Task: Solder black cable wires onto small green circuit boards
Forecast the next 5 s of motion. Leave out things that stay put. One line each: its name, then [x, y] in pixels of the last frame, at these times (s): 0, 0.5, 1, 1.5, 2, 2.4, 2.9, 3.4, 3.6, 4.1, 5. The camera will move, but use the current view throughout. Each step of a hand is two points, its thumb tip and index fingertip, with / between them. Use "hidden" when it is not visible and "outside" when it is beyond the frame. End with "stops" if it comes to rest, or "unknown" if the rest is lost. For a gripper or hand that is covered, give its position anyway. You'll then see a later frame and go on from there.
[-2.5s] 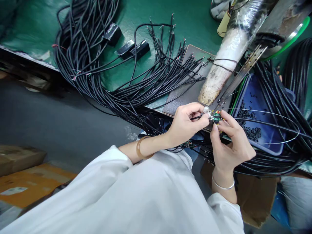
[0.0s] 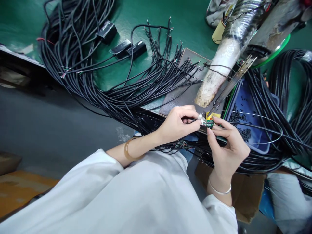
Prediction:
left hand: [202, 123]/[198, 128] [202, 121]/[200, 125] [204, 117]/[200, 123] [202, 119]/[199, 124] [203, 118]/[200, 123] [200, 118]/[199, 124] [202, 118]/[199, 123] [205, 121]/[203, 121] [204, 121]/[203, 121] [203, 121]/[203, 123] [203, 124]/[197, 130]

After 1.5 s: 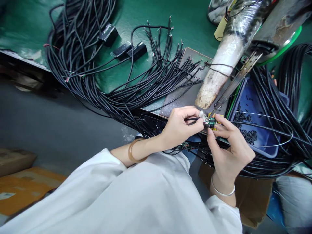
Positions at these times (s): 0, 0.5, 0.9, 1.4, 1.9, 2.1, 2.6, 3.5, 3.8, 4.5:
left hand: [203, 120]/[200, 126] [204, 119]/[201, 125] [201, 119]/[200, 125] [203, 120]/[200, 125] [207, 122]/[205, 122] [206, 123]/[204, 123] [204, 123]/[204, 124] [204, 126]/[197, 132] [203, 126]/[201, 130] [206, 120]/[204, 124]

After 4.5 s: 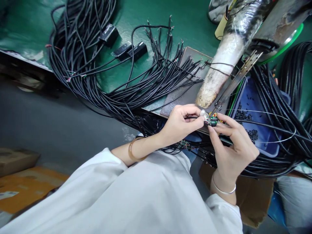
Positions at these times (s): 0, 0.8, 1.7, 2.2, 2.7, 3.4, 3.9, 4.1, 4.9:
thin silver solder wire: [286, 120] [284, 120] [284, 122] [283, 122] [286, 118] [284, 121] [281, 118] [274, 117] [276, 114]
black cable with stripped wires: [193, 117] [192, 118] [192, 118] [192, 119] [193, 118] [192, 120] [192, 119] [193, 120] [187, 122]
left hand: [206, 119]/[204, 124] [203, 121]/[203, 127] [203, 120]/[202, 125] [202, 122]/[201, 127] [205, 118]/[203, 123] [204, 125]/[201, 127] [206, 124]/[196, 128] [207, 122]/[202, 126] [198, 122]/[197, 120]
right hand: [211, 128]/[213, 129] [211, 129]/[213, 133] [210, 130]/[212, 134] [211, 129]/[212, 132] [211, 126]/[212, 127] [212, 129]/[212, 131] [218, 139]/[222, 137] [209, 130]/[212, 131] [212, 129]/[215, 130]

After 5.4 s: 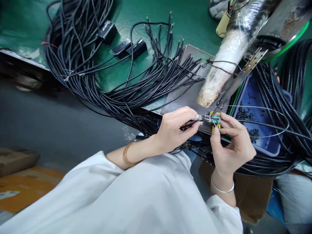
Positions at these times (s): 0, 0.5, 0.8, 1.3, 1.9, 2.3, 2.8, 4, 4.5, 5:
small green circuit board with black cable: [216, 120] [216, 120] [212, 121] [215, 120] [217, 120] [215, 120] [214, 121] [215, 120] [214, 123] [212, 136]
thin silver solder wire: [280, 113] [281, 113] [269, 110] [275, 109] [277, 108] [276, 108] [275, 110] [276, 107] [274, 108] [285, 127]
black cable with stripped wires: [189, 124] [188, 123] [184, 122] [201, 118] [202, 116] [201, 117] [194, 122] [194, 116] [192, 120] [194, 139]
left hand: [199, 122]/[199, 124] [199, 122]/[198, 123] [197, 123]/[197, 125] [195, 122]/[205, 123] [196, 122]/[208, 122] [195, 122]/[206, 122] [197, 123]/[202, 119] [207, 120]/[204, 122] [207, 123]/[202, 126] [202, 137]/[205, 140]
right hand: [213, 129]/[217, 131] [214, 129]/[218, 131] [216, 129]/[219, 132] [213, 129]/[217, 131] [213, 129]/[217, 130] [213, 130]/[217, 131] [214, 130]/[217, 133] [213, 130]/[216, 131] [214, 131]/[217, 133] [221, 136]/[225, 135]

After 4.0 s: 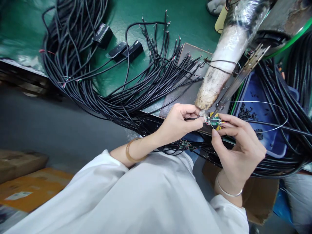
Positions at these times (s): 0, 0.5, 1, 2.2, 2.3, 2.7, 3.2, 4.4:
small green circuit board with black cable: [215, 122] [214, 125] [212, 138] [201, 151] [201, 154] [198, 141] [198, 150] [217, 143]
thin silver solder wire: [280, 108] [278, 109] [291, 130] outside outside [302, 90] outside [292, 154]
black cable with stripped wires: [193, 118] [191, 123] [193, 142] [177, 150] [176, 153] [181, 145] [183, 149] [194, 139]
left hand: [207, 122]/[203, 125] [206, 126]/[202, 129] [202, 140]/[205, 143] [185, 155]/[195, 154] [185, 156]/[195, 154] [191, 150]/[188, 157] [191, 152]/[187, 154] [204, 146]/[201, 148]
right hand: [213, 132]/[216, 134] [214, 133]/[217, 135] [222, 138]/[226, 137] [236, 156]/[240, 153] [253, 151]/[260, 148] [226, 110]/[225, 108] [255, 110]/[257, 108] [220, 150]/[220, 149]

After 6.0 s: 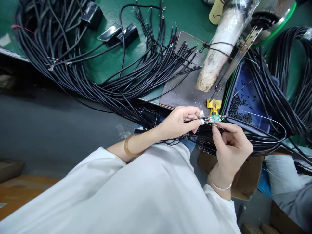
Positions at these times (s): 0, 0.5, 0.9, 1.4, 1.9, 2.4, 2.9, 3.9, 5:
small green circuit board with black cable: [214, 118] [215, 119] [216, 125] [210, 119] [211, 110] [212, 109] [211, 107] [211, 116] [212, 113]
thin silver solder wire: [275, 122] [275, 121] [294, 117] [280, 118] [272, 112] [275, 109] [274, 109] [266, 105] [272, 116]
black cable with stripped wires: [193, 120] [193, 120] [193, 125] [192, 114] [194, 106] [193, 107] [196, 106] [192, 113] [192, 112]
left hand: [204, 123]/[198, 126] [204, 123]/[199, 127] [205, 129]/[201, 130] [205, 119]/[202, 123] [205, 108]/[202, 114] [205, 108]/[200, 111] [203, 105]/[199, 112] [207, 119]/[204, 124] [205, 115]/[200, 120]
right hand: [215, 128]/[216, 124] [212, 127]/[213, 124] [228, 129]/[233, 116] [210, 135]/[218, 125] [214, 118]/[217, 119] [216, 113]/[221, 114] [214, 115]/[217, 117] [214, 115]/[217, 118] [225, 120]/[229, 122]

